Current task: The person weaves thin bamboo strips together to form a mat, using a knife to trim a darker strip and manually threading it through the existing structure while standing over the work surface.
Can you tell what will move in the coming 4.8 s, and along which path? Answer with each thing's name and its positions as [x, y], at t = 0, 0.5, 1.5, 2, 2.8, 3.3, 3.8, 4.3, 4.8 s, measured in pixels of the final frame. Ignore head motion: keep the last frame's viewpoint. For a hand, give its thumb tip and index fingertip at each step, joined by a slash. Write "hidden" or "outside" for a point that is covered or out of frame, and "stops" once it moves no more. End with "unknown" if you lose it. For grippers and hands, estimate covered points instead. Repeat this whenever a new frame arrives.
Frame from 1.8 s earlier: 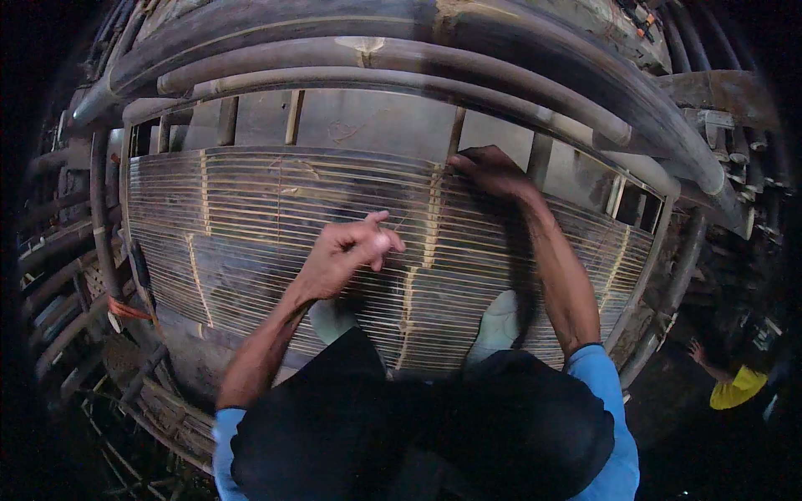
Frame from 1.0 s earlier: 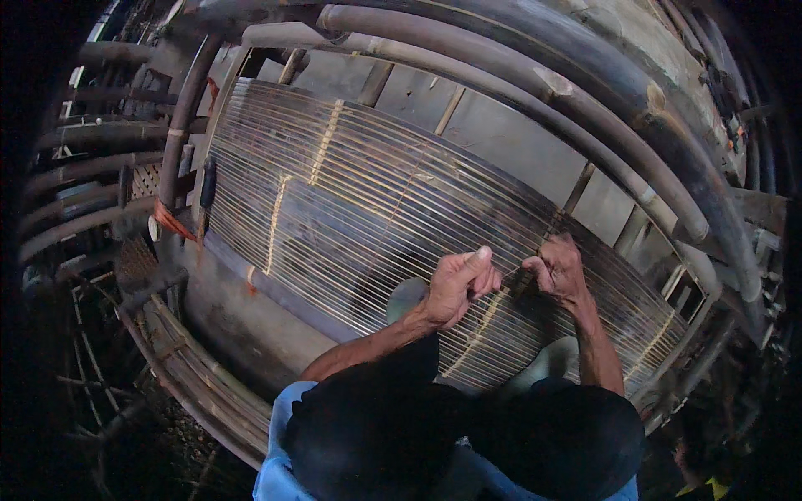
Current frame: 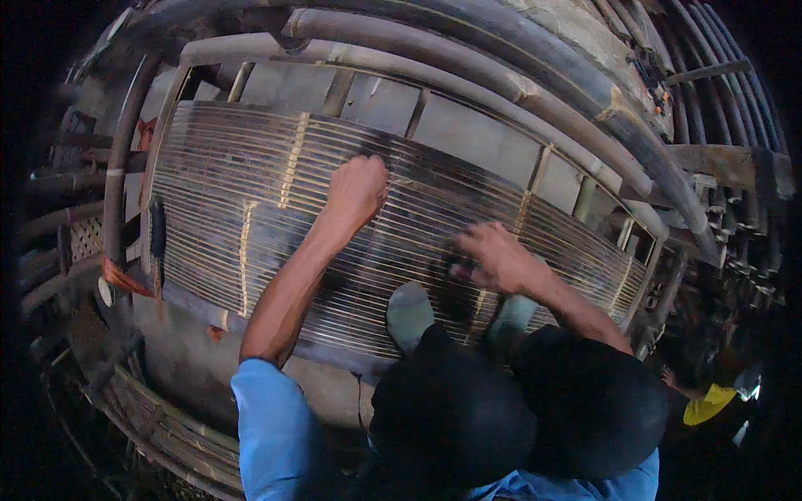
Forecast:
left hand: [380, 171]/[373, 169] [300, 163]/[307, 163] [385, 147]/[384, 146] [392, 154]/[400, 141] [319, 151]/[327, 186] [306, 162]/[315, 195] [325, 165]/[338, 198] [216, 124]/[210, 119] [211, 128]/[207, 127]
right hand: [462, 275]/[457, 245] [421, 156]/[420, 151] [409, 142]/[406, 142] [413, 152]/[406, 152] [417, 130]/[409, 135] [418, 156]/[428, 170] [371, 195]/[391, 185] [445, 260]/[445, 238] [446, 198]/[441, 175]

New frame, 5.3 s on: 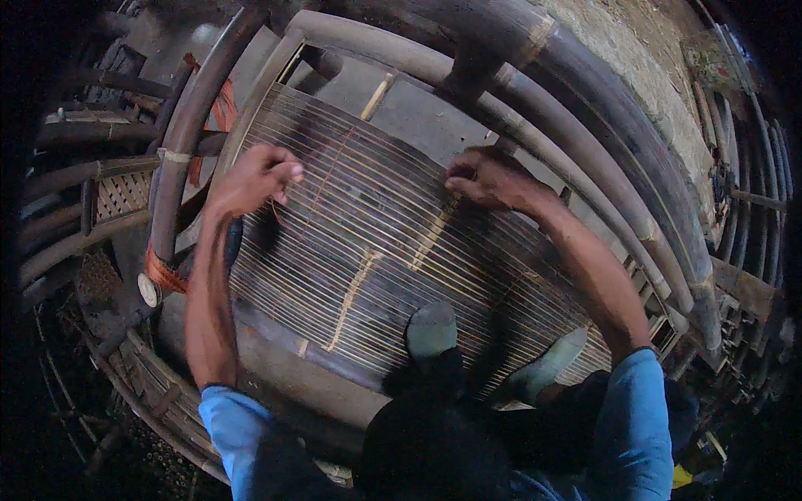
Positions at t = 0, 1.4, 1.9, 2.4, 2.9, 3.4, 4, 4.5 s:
left hand: [294, 165]/[291, 178] [361, 120]/[376, 84] [304, 129]/[301, 111] [292, 171]/[280, 168] [294, 164]/[277, 154] [337, 140]/[331, 140] [338, 152]/[333, 151] [309, 131]/[323, 153]
right hand: [453, 188]/[452, 179] [378, 114]/[383, 112] [387, 132]/[396, 135] [383, 136]/[401, 154] [384, 136]/[403, 154] [383, 136]/[404, 148] stops

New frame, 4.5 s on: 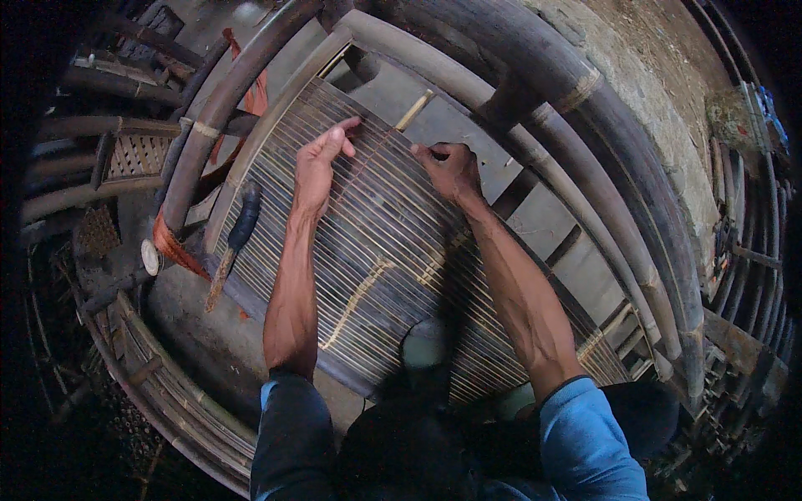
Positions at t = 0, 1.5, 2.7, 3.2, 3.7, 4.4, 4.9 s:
bundle of orange twine: [173, 247] [188, 253] [181, 281] [188, 277] [187, 282] [192, 275] [149, 407]
thin strand of orange twine: hidden hidden hidden hidden [247, 303] [252, 289] [143, 303]
left hand: [348, 129]/[358, 153] [196, 258]/[200, 247] [204, 289]/[197, 270] [210, 290]/[208, 282] [211, 292]/[208, 282] [215, 282]/[212, 275] [291, 257]/[232, 198]
right hand: [415, 149]/[431, 157] [282, 256]/[263, 229] [235, 284]/[238, 277] [238, 278]/[242, 283] [249, 277]/[251, 280] [265, 253]/[266, 256] [154, 285]/[169, 232]

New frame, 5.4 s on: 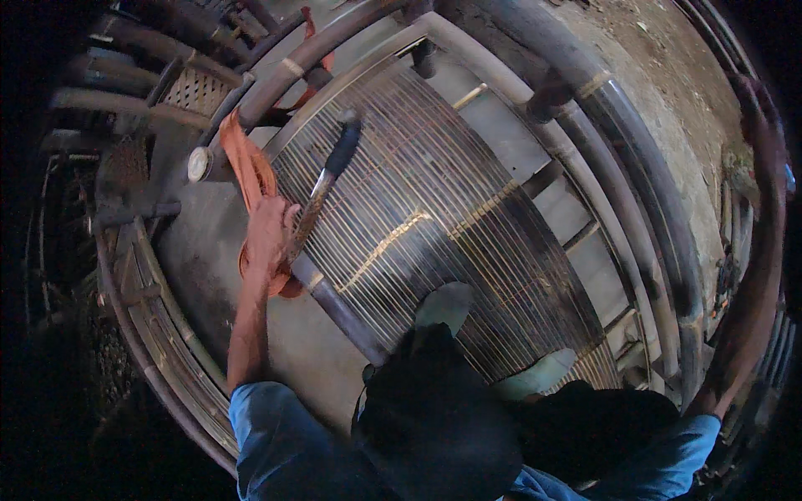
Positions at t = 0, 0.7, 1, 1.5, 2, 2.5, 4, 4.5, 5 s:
bundle of orange twine: [256, 182] [224, 184] [224, 184] [224, 184] [224, 184] [230, 206] [222, 166] stops
thin strand of orange twine: [382, 145] [436, 226] [444, 203] [405, 278] [327, 276] [349, 201] [437, 195] [504, 197] [442, 209]
left hand: [298, 209]/[291, 207] [417, 225]/[406, 216] [336, 238]/[332, 234] [387, 279]/[386, 272] [326, 276]/[321, 280] [275, 263]/[268, 273] [345, 214]/[343, 211] [447, 211]/[447, 205] [411, 208]/[410, 204]

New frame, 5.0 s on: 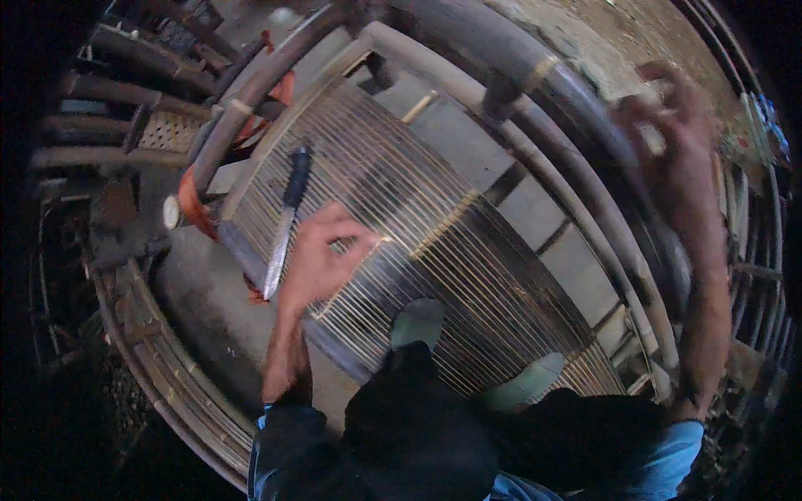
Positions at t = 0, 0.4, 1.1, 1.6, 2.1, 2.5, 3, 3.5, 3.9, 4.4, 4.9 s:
thin strand of orange twine: [395, 235] [463, 276] [510, 234] [486, 232] [503, 215] [499, 225] [435, 275] [453, 231] [398, 234] [390, 231] [395, 246]
left hand: [362, 239]/[362, 234] [443, 286]/[444, 283] [516, 316]/[511, 319] [468, 354]/[459, 355] [452, 370]/[448, 367] [458, 365]/[455, 359] [429, 280]/[430, 286] [306, 252]/[313, 267] [293, 229]/[306, 222] [361, 230]/[373, 221] [357, 228]/[370, 220]
right hand: [629, 136]/[622, 119] [526, 225]/[525, 223] [507, 146]/[493, 157] [525, 97]/[511, 106] [563, 58]/[548, 62] [573, 88]/[566, 95] [441, 274]/[450, 280] [490, 235]/[499, 239] [481, 250]/[486, 248] [400, 235]/[402, 228] [408, 253]/[406, 244]

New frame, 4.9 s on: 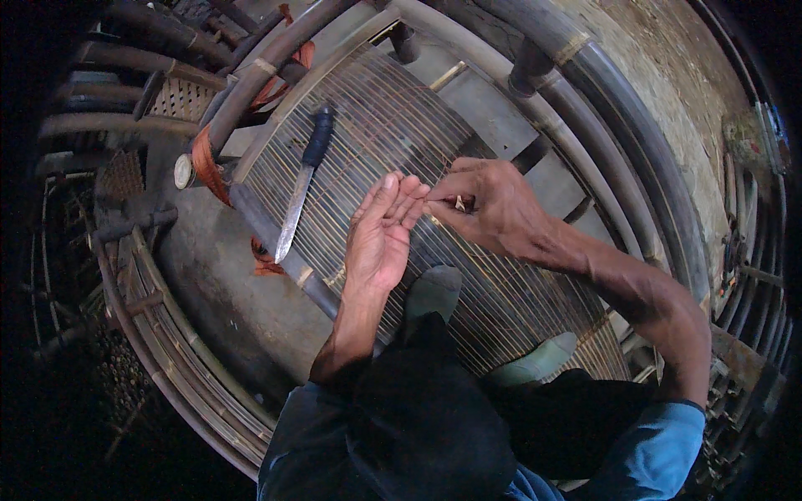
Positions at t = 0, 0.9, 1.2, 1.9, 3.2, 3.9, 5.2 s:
thin strand of orange twine: [424, 200] [424, 203] [424, 210] [433, 197] hidden hidden [608, 316]
left hand: [385, 181]/[398, 175] [391, 174]/[407, 169] [389, 174]/[405, 169] [403, 169]/[414, 164] [622, 229]/[612, 226] [650, 344]/[644, 338] [604, 316]/[603, 313]
right hand: [438, 207]/[436, 199] [439, 210]/[441, 204] [443, 216]/[447, 210] [465, 217]/[466, 204] [617, 397]/[615, 400] [632, 406]/[626, 406] [615, 329]/[613, 326]

